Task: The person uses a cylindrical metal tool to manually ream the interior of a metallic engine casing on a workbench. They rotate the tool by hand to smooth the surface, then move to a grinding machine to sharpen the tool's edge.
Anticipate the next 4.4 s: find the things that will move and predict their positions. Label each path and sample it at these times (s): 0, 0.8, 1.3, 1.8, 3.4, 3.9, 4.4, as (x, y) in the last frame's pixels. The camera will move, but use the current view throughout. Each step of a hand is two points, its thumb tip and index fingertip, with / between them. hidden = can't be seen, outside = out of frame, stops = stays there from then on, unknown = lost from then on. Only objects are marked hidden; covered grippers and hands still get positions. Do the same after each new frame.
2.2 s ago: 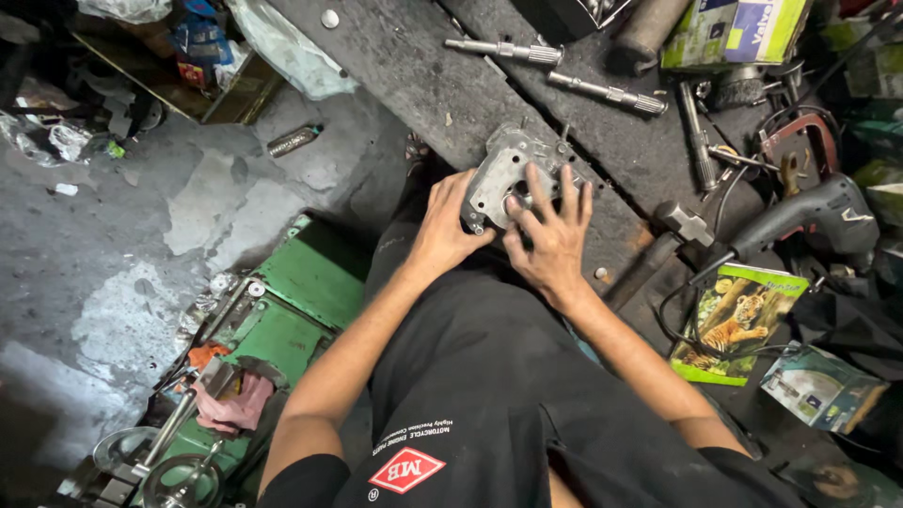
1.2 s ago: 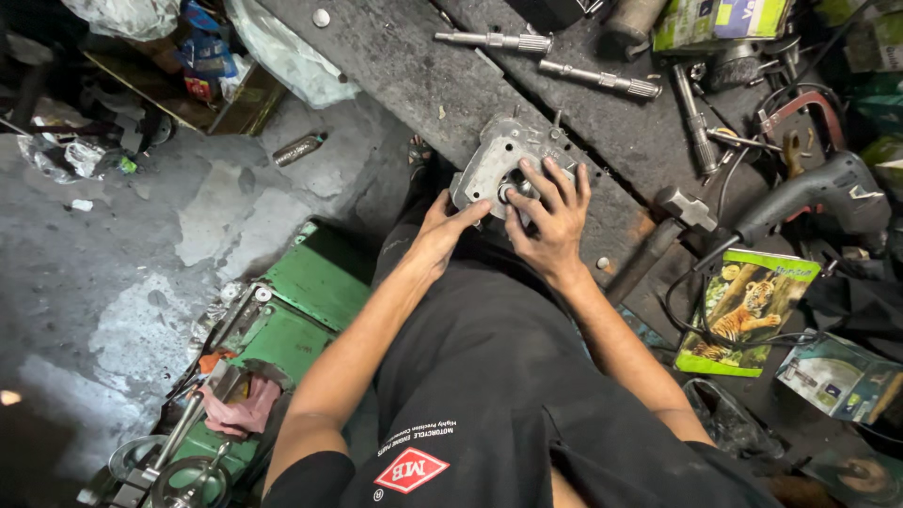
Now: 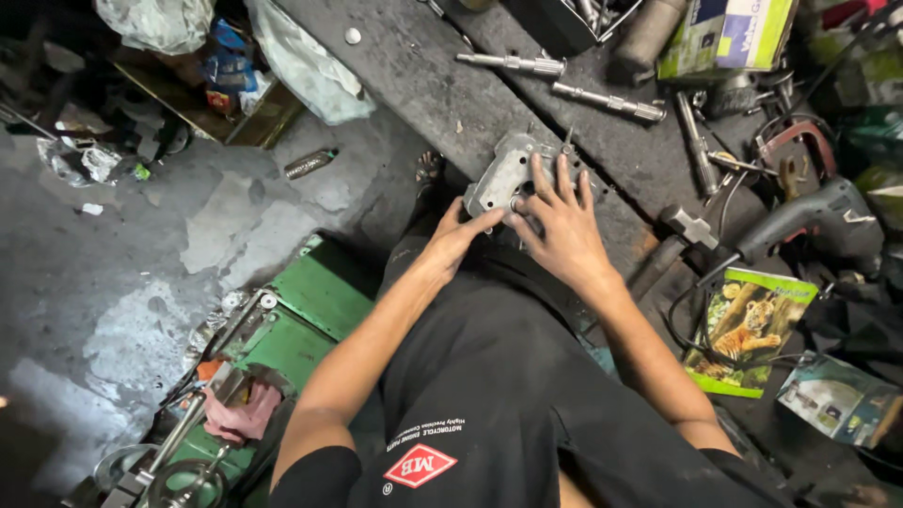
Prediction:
silver engine cylinder head casing: (525, 183) (523, 183) (533, 199) (569, 179) hidden hidden hidden
plastic bottle with green cap: (309, 164) (309, 164) (309, 164) (309, 164) hidden (308, 171) (264, 133)
thin metal valve-like rod: (518, 206) hidden hidden (597, 219) hidden hidden hidden
left hand: (500, 213)/(490, 196) (497, 209)/(477, 190) (501, 247)/(472, 173) (498, 195)/(523, 139) unknown
right hand: (513, 224)/(526, 212) (509, 209)/(509, 185) (866, 188)/(884, 179) (583, 226)/(604, 219) unknown

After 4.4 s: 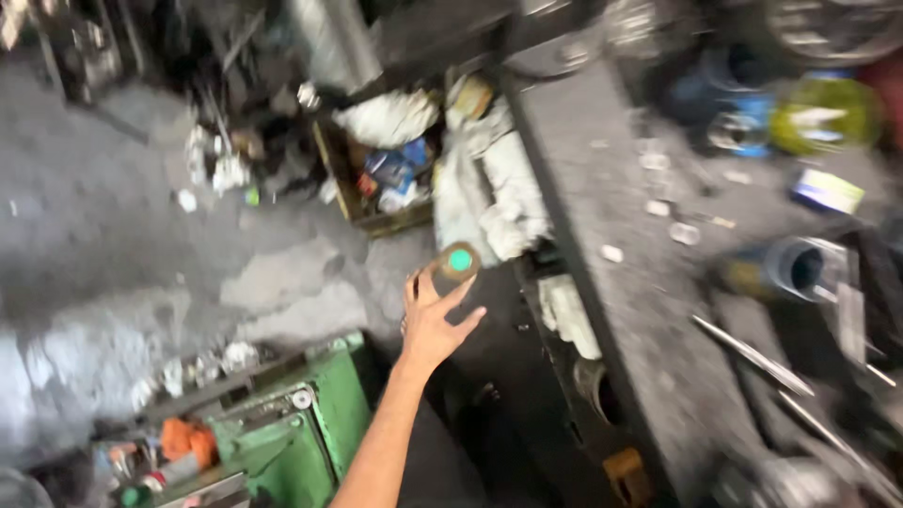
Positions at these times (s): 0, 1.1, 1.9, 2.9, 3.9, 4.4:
silver engine cylinder head casing: hidden (767, 483) (778, 505) outside outside (710, 506)
plastic bottle with green cap: (453, 270) (710, 238) (766, 150) stops
thin metal valve-like rod: hidden (811, 479) outside outside outside outside
left hand: (484, 308)/(478, 273) (713, 287)/(695, 203) (741, 207)/(754, 149) outside/(663, 453) outside/(631, 467) outside/(625, 465)

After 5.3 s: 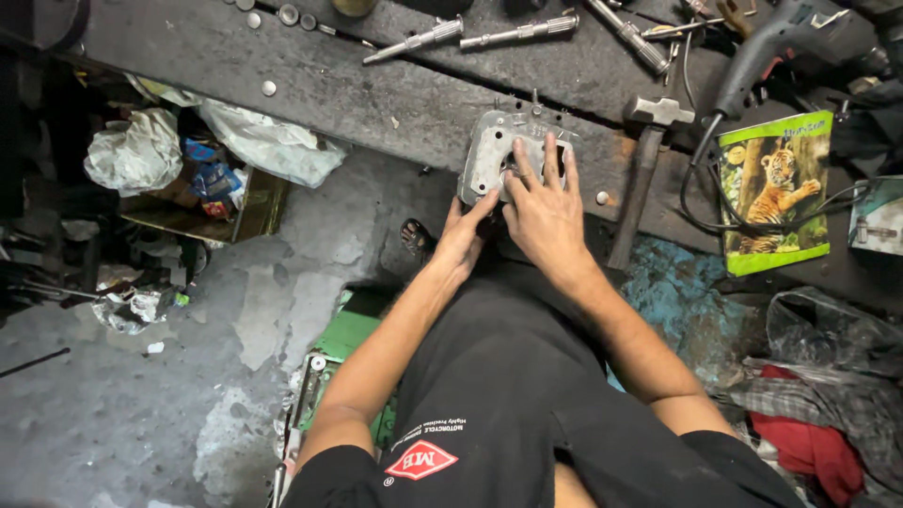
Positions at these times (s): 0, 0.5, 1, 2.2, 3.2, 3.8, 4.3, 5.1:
silver engine cylinder head casing: (514, 161) (514, 159) (531, 159) (545, 110) stops
left hand: (492, 197)/(481, 182) (493, 198)/(482, 182) (507, 216)/(506, 195) (536, 159)/(544, 56) (518, 144)/(553, 50) (529, 155)/(551, 52) (524, 148)/(547, 64) (546, 169)/(544, 62)
right hand: (512, 203)/(510, 178) (511, 202)/(509, 182) (522, 194)/(523, 161) (561, 87)/(556, 52) (571, 79)/(569, 58) (570, 79)/(567, 59) (569, 79)/(561, 57) (571, 78)/(553, 46)

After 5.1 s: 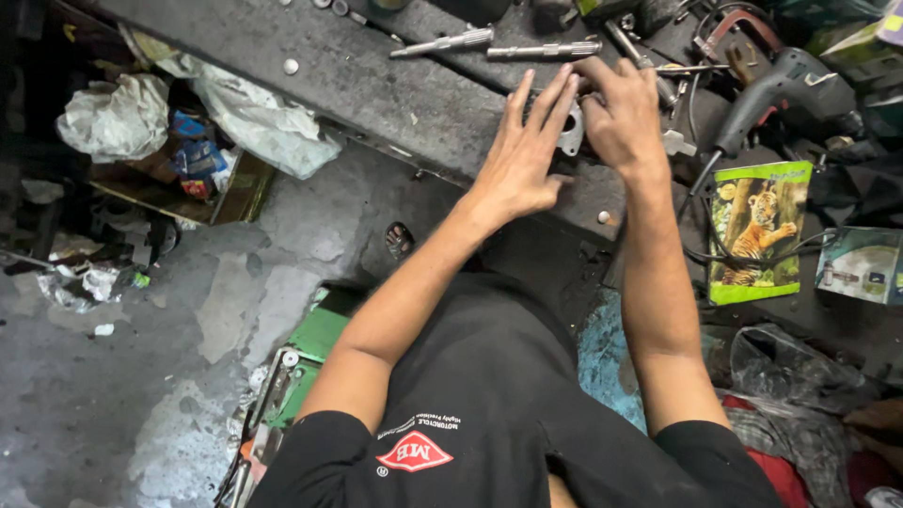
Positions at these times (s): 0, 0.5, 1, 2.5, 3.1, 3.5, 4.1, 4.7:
silver engine cylinder head casing: (567, 124) (566, 124) (566, 125) (562, 123) (561, 125) (563, 126) (554, 129) (546, 129)
left hand: (557, 181)/(573, 78) (547, 163)/(574, 86) (542, 168)/(576, 82) (550, 169)/(573, 89) (540, 166)/(572, 88) (542, 168)/(573, 89) (531, 172)/(568, 91) (532, 168)/(563, 91)
right hand: (591, 98)/(577, 66) (588, 97)/(574, 81) (589, 97)/(580, 79) (583, 97)/(574, 82) (586, 97)/(576, 79) (587, 94)/(575, 76) (580, 99)/(568, 78) (573, 93)/(566, 75)

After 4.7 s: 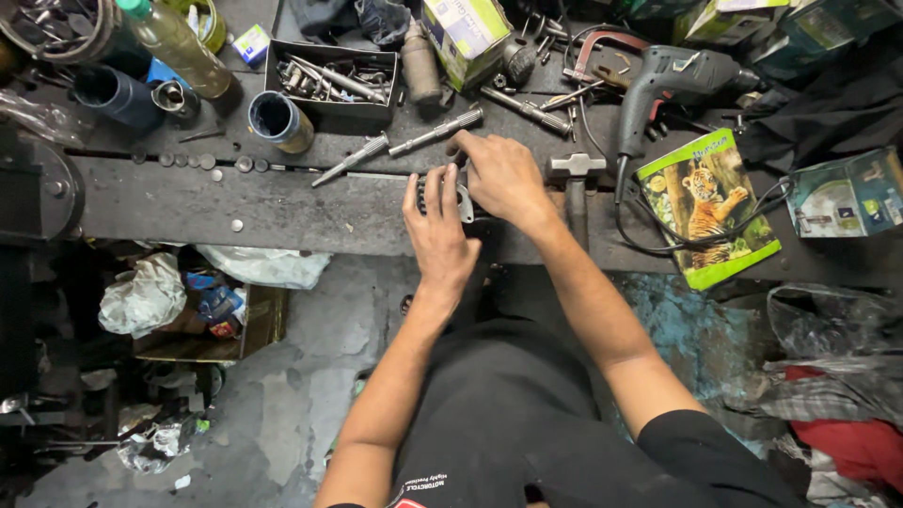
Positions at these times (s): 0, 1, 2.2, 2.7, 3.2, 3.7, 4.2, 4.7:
silver engine cylinder head casing: (457, 198) (459, 195) (461, 196) (461, 193) (460, 193) (460, 193) (470, 187) (472, 186)
right hand: (468, 160)/(456, 148) (454, 148)/(460, 152) (458, 147)/(461, 146) (460, 145)/(464, 142) (457, 149)/(459, 147) (461, 145)/(462, 140) (469, 141)/(471, 139) (471, 138)/(471, 138)

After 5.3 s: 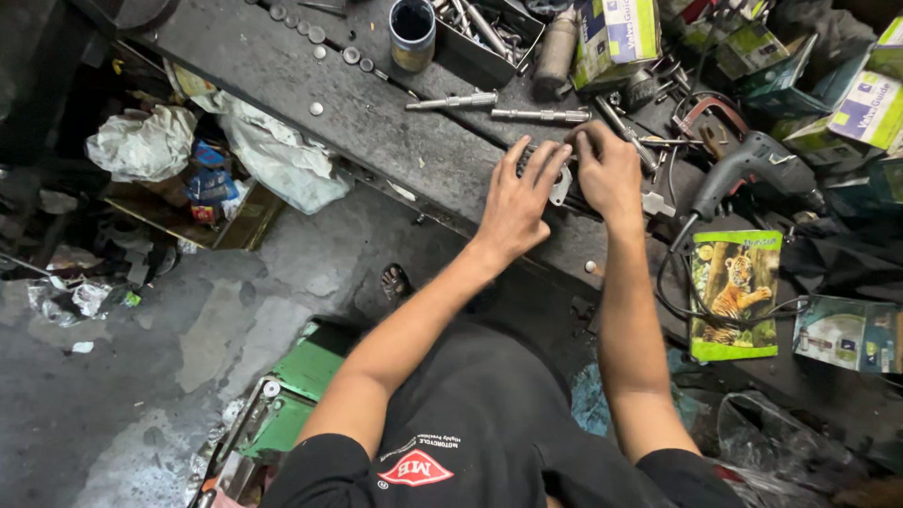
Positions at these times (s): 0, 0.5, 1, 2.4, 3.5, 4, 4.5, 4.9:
silver engine cylinder head casing: (557, 176) (548, 174) (519, 202) (515, 236) (510, 192) (526, 191) (528, 208) (530, 207)
thin metal valve-like rod: hidden hidden hidden (767, 195) (605, 271) (569, 250) (551, 249) (544, 242)
left hand: (538, 214)/(570, 143) (536, 215)/(567, 145) (492, 224)/(502, 227) (494, 266)/(457, 207) (506, 234)/(547, 247) (536, 155)/(540, 143) (508, 186)/(526, 176) (514, 191)/(528, 179)
right hand: (579, 135)/(575, 134) (567, 135)/(570, 130) (546, 170)/(552, 168) (840, 201)/(821, 198) (631, 280)/(622, 276) (594, 270)/(576, 266) (574, 253)/(556, 257) (557, 250)/(551, 251)

